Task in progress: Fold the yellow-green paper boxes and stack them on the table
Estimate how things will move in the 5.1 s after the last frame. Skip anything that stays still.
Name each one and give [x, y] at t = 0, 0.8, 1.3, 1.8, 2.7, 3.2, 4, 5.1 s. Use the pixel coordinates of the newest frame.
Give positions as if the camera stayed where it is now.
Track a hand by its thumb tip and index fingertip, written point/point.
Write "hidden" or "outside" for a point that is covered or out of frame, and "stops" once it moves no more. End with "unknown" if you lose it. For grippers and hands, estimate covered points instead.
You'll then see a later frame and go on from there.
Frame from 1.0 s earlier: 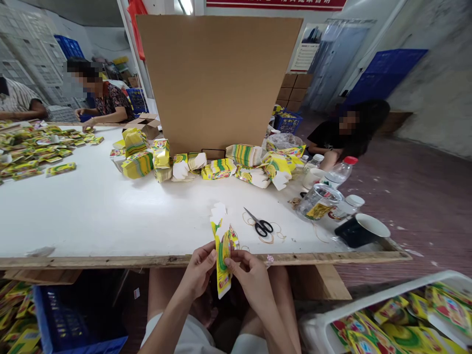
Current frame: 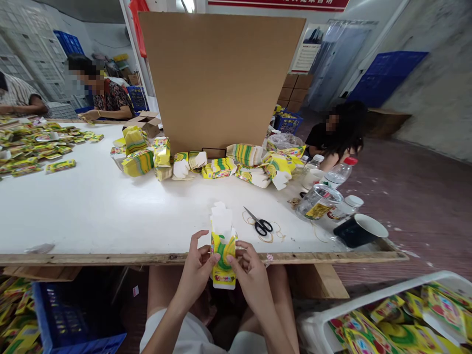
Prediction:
yellow-green paper box: [223, 260] [231, 279] [229, 276] [340, 316] hidden hidden hidden hidden
yellow-green paper box: [233, 236] [233, 236] [233, 236] [233, 236] [228, 229] [225, 247] [236, 278] [269, 298]
left hand: [220, 252]/[210, 232] [228, 269]/[224, 240] [227, 265]/[226, 243] [234, 260]/[235, 241] [217, 236]/[219, 228] [218, 239]/[226, 239] [229, 264]/[225, 239] [245, 272]/[245, 248]
right hand: [229, 253]/[231, 244] [244, 248]/[239, 241] [233, 259]/[232, 245] [320, 278]/[317, 272] [235, 228]/[238, 228] [228, 247]/[229, 243] [240, 247]/[237, 253] [275, 267]/[268, 263]

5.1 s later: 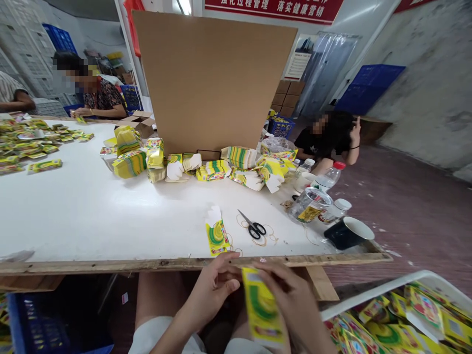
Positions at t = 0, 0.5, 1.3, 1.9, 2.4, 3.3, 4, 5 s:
yellow-green paper box: [217, 234] [216, 235] [213, 233] [208, 254] [204, 277] [221, 273] [223, 279] hidden
left hand: [238, 278]/[238, 252] [216, 251]/[222, 252] [216, 251]/[220, 253] [210, 246]/[213, 248] [207, 256]/[212, 261] [212, 262]/[205, 235] [217, 271]/[219, 249] [200, 218]/[200, 207]
right hand: [268, 273]/[261, 268] [225, 233]/[223, 239] [223, 228]/[224, 226] [222, 249]/[227, 231] [219, 262]/[218, 252] [230, 260]/[235, 240] [238, 256]/[228, 252] [281, 261]/[281, 253]

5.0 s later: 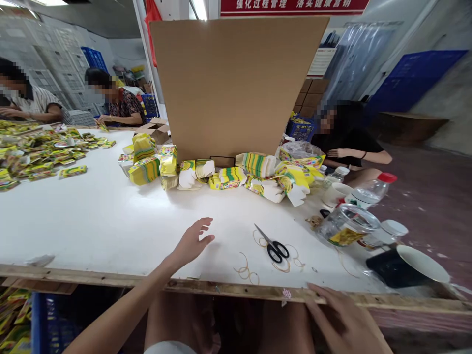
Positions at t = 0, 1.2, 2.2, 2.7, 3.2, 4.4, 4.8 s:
stack of flat yellow-green boxes: [227, 178] [230, 233] [220, 244] [220, 244] [220, 244] [220, 244] [216, 249]
striped bundle of flat boxes: [204, 169] [204, 169] [229, 172] [224, 177] stops
yellow-green paper box: [187, 173] [187, 173] [187, 173] [187, 173] [188, 168] [185, 195] [194, 194]
left hand: [212, 234]/[212, 221] [219, 243]/[227, 222] [222, 186]/[222, 180] [215, 184]/[215, 178] [212, 178]/[213, 172] [187, 173]/[186, 169] [186, 180]/[192, 182]
right hand: [311, 301]/[311, 287] [256, 252]/[257, 247] unknown

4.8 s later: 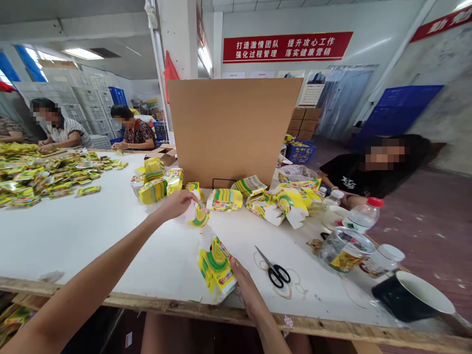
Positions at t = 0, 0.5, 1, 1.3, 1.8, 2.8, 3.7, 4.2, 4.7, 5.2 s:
yellow-green paper box: [198, 214] [214, 253] [212, 257] [218, 266] [193, 261] [157, 296] stops
black-handled scissors: [274, 270] [274, 270] [274, 270] [274, 270] [272, 269] [219, 308] [213, 304] [230, 295] [288, 278] [291, 284]
left hand: [191, 201]/[196, 203] [210, 224]/[216, 225] [216, 256]/[205, 246] [219, 263]/[217, 252] [191, 249]/[189, 246] [215, 258]/[217, 262] [212, 251]/[215, 257] [221, 251]/[221, 247] [218, 239]/[220, 233] [204, 225]/[202, 218]
right hand: [231, 257]/[219, 253] [240, 264]/[231, 261] [228, 254]/[221, 246] [241, 269]/[235, 264] [272, 266]/[275, 262] [232, 306]/[206, 314] [221, 304]/[202, 315] [243, 289]/[223, 300] [293, 274]/[296, 281] [223, 280]/[211, 275]

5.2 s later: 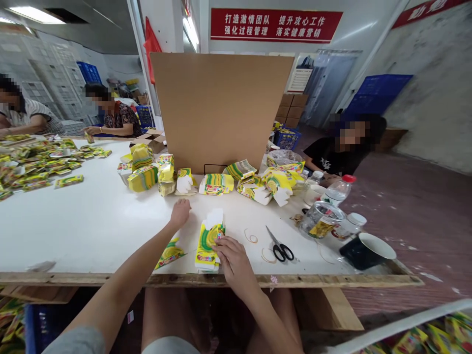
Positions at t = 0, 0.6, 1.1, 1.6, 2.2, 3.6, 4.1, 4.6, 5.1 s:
yellow-green paper box: [170, 254] [170, 254] [170, 254] [170, 254] [170, 254] hidden [249, 348] outside outside
left hand: [198, 207]/[196, 201] [201, 227]/[204, 215] [205, 242]/[211, 229] [204, 241]/[210, 228] [203, 239]/[207, 226] unknown
right hand: [219, 251]/[208, 248] [224, 247]/[215, 245] [220, 253]/[217, 252] [218, 250]/[216, 257] [233, 279]/[226, 288] [264, 307]/[248, 294] [250, 318]/[244, 304] [282, 350]/[281, 349] [289, 353]/[286, 337]

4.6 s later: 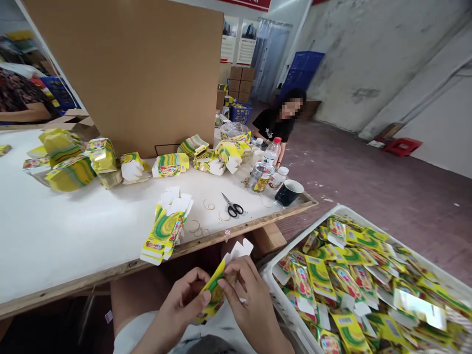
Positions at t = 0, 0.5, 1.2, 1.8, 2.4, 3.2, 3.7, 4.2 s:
yellow-green paper box: [216, 286] [218, 295] [222, 299] [223, 284] [234, 292] hidden hidden hidden
yellow-green paper box: [165, 226] [165, 226] [165, 226] [165, 226] [165, 226] [156, 227] [143, 231] [202, 271]
left hand: [211, 289]/[211, 288] [220, 282]/[229, 279] [219, 284]/[217, 264] [219, 276]/[223, 258] [234, 282]/[233, 261] [154, 237]/[152, 236] [135, 238]/[136, 239] [192, 270]/[213, 267]
right hand: [225, 277]/[223, 277] [230, 277]/[228, 267] [232, 270]/[227, 270] [231, 268]/[227, 253] [237, 261]/[232, 258] [173, 251]/[173, 264] [185, 225]/[188, 236] [207, 259]/[212, 246]

